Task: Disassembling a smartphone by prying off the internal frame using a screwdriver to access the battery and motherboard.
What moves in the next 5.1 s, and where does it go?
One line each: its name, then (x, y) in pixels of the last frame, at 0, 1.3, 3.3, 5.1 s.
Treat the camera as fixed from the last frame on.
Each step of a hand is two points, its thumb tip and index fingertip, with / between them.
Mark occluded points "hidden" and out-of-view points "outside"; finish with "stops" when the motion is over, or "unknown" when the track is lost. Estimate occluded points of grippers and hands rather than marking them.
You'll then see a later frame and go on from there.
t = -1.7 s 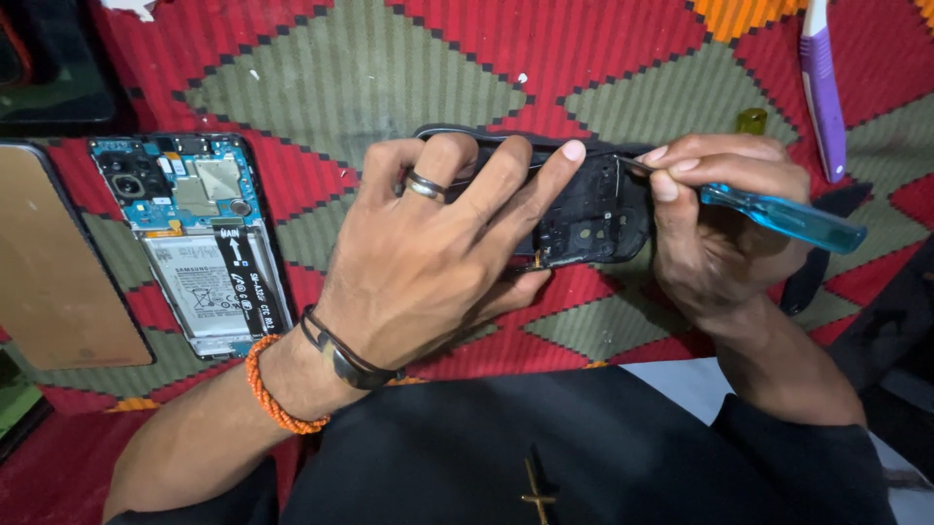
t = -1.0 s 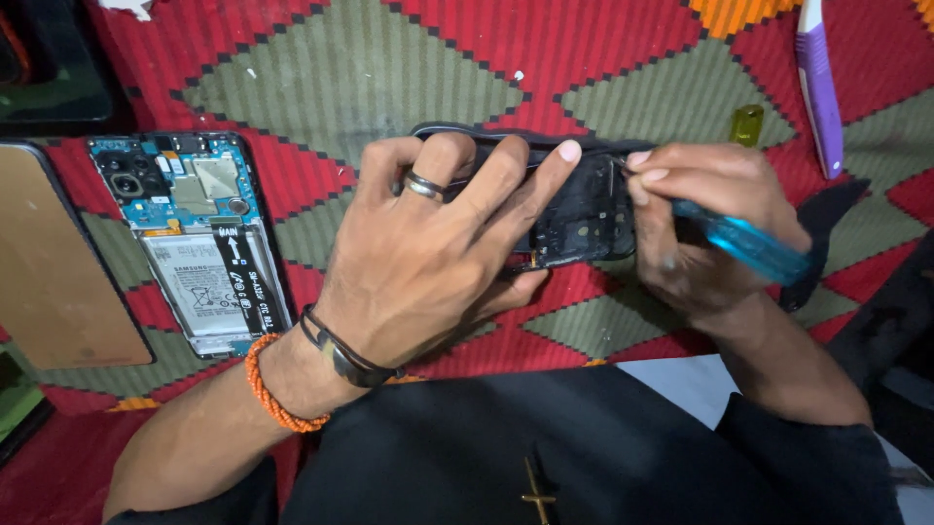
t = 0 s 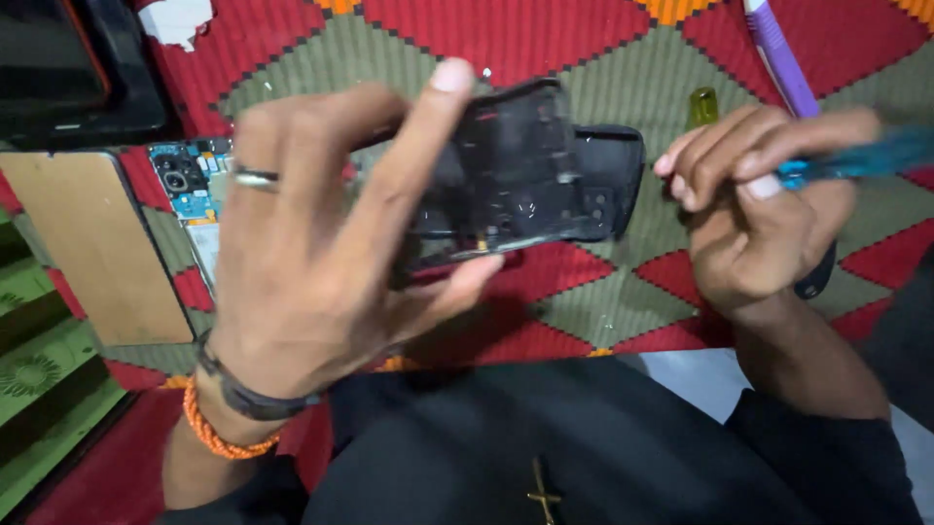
black plastic phone midframe: (430, 187) (756, 55) (711, 37) hidden
black phone case: (547, 187) (523, 128) outside hidden
left hand: (508, 255)/(439, 76) (506, 230)/(440, 81) (240, 55)/outside (463, 357)/(472, 313)
right hand: (748, 160)/(758, 157) (862, 138)/(819, 144) (798, 151)/(771, 162) unknown

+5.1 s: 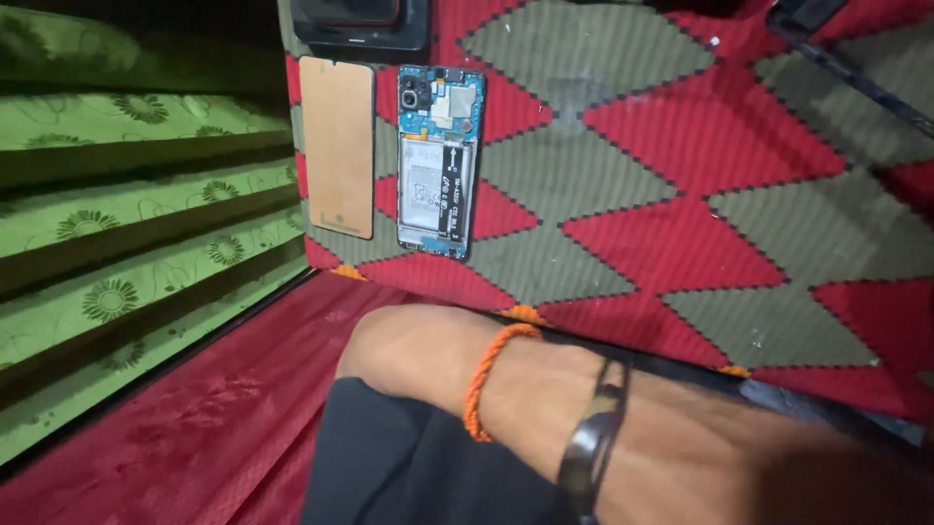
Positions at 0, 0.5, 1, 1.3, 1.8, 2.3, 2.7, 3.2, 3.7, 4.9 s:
black plastic phone midframe: hidden outside (932, 66) (855, 108) (896, 168) (914, 173) (897, 49) (832, 90) (884, 70) (886, 48)

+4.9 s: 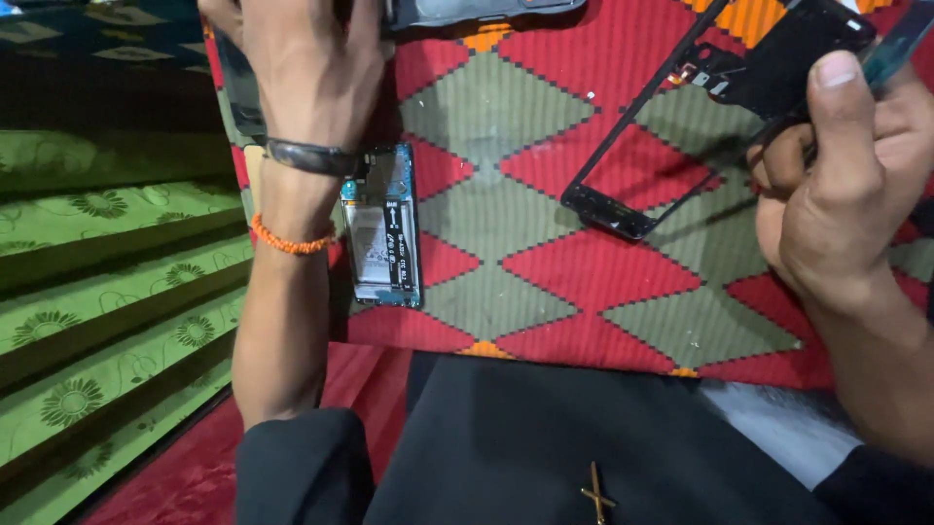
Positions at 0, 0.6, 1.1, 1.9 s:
black plastic phone midframe: (712, 102) (673, 144) (663, 225) outside
blue-handled screwdriver: (884, 61) (812, 75) (768, 113) outside
purple and white toothbrush: (899, 37) (899, 37) (899, 37) (860, 8)
left hand: outside (592, 204)/(616, 179) (607, 307)/(617, 320) (446, 23)/outside
right hand: (842, 62)/(826, 70) (767, 83)/(742, 81) (732, 139)/(675, 119) (844, 11)/outside

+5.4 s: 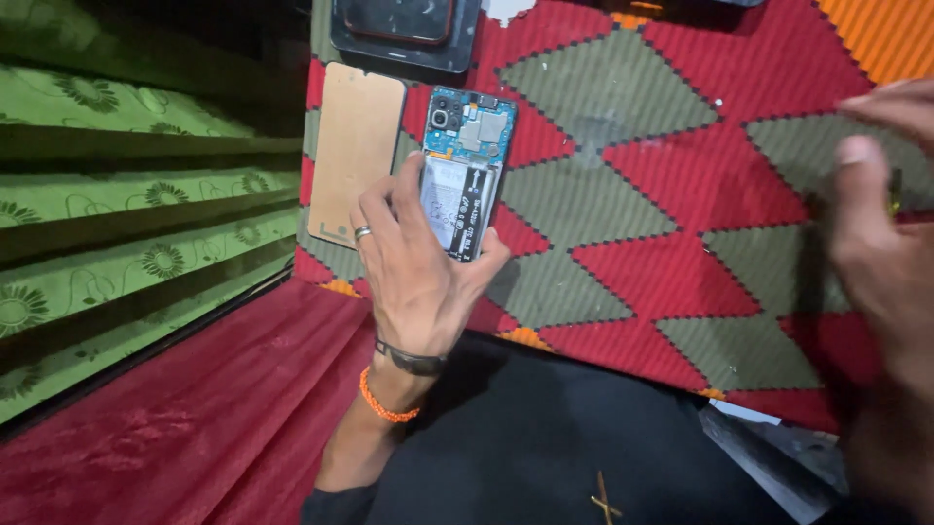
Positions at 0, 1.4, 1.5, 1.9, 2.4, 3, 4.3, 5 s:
yellow-handled screwdriver: (889, 234) (889, 234) (889, 234) (889, 234) (889, 234) (889, 234) (889, 234) (824, 229)
opened smartphone with exposed battery: (461, 175) (462, 178) (465, 178) (477, 195) (535, 242) (498, 229) (509, 222) (515, 214)
left hand: (489, 236)/(411, 159) (489, 235)/(413, 159) (489, 240)/(416, 159) (508, 254)/(446, 177) (567, 305)/(497, 192) (544, 304)/(481, 194) (554, 305)/(508, 183) (546, 293)/(518, 174)

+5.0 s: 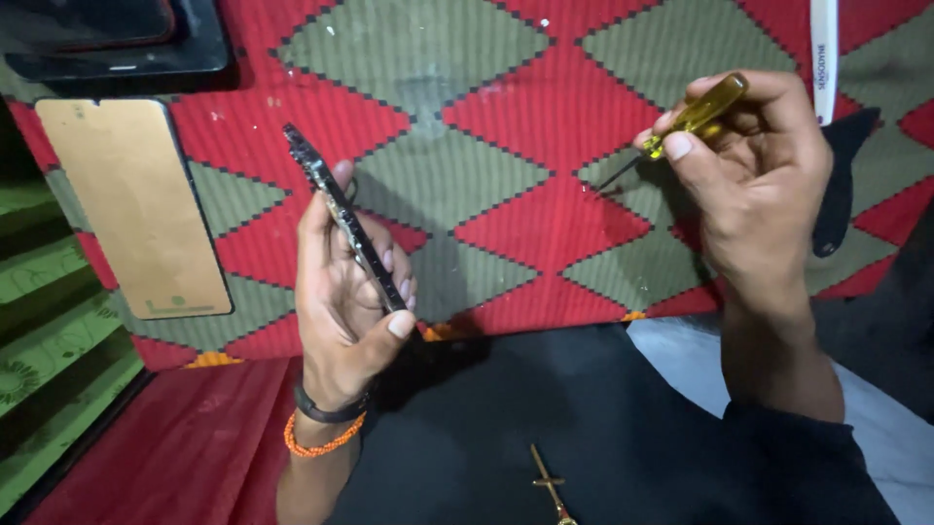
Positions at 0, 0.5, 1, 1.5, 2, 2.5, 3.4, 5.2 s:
yellow-handled screwdriver: (671, 136) (722, 126) (694, 151) (659, 172) (742, 150) (767, 90) (745, 97) (745, 97)
opened smartphone with exposed battery: (350, 226) (482, 254) (510, 232) (510, 230) (506, 256) (524, 235) (554, 180) (544, 149)
left hand: (408, 312)/(340, 174) (500, 295)/(419, 189) (531, 277)/(474, 184) (551, 245)/(539, 241) (375, 17)/outside (550, 287)/(499, 172) (576, 259)/(484, 149) (522, 185)/(547, 107)
right hand: (670, 129)/(706, 93) (732, 118)/(780, 79) (706, 147)/(747, 101) (670, 166)/(715, 124) (765, 149)/(806, 116) (765, 80)/(827, 26) (595, 164)/(616, 73) unknown

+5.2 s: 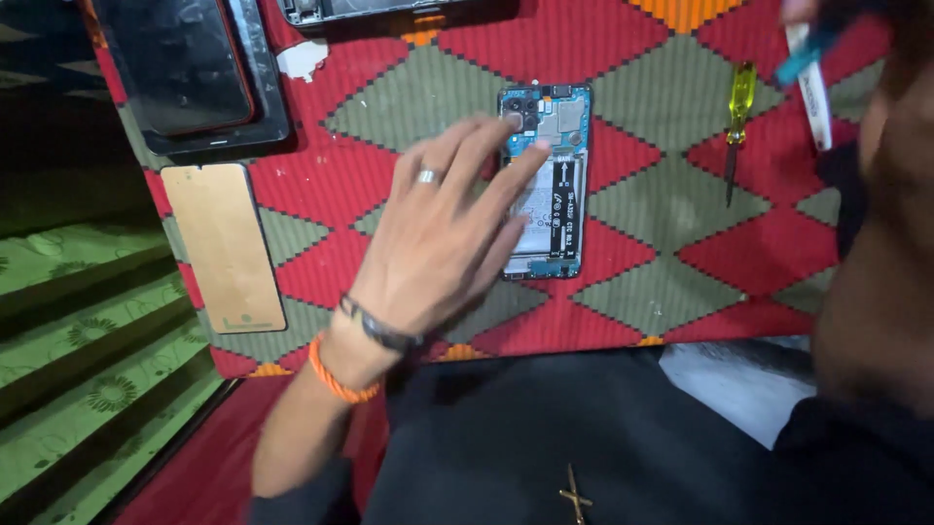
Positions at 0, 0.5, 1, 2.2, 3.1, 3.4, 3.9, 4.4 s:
blue-handled screwdriver: hidden (666, 181) (641, 185) (651, 151) (635, 216) (637, 248) (630, 252) (628, 253)
left hand: (524, 208)/(536, 141) (544, 171)/(553, 134) (546, 168)/(552, 132) (544, 165)/(553, 126) (558, 204)/(567, 147) (574, 235)/(569, 147) (550, 264)/(570, 157) (550, 263)/(568, 159)

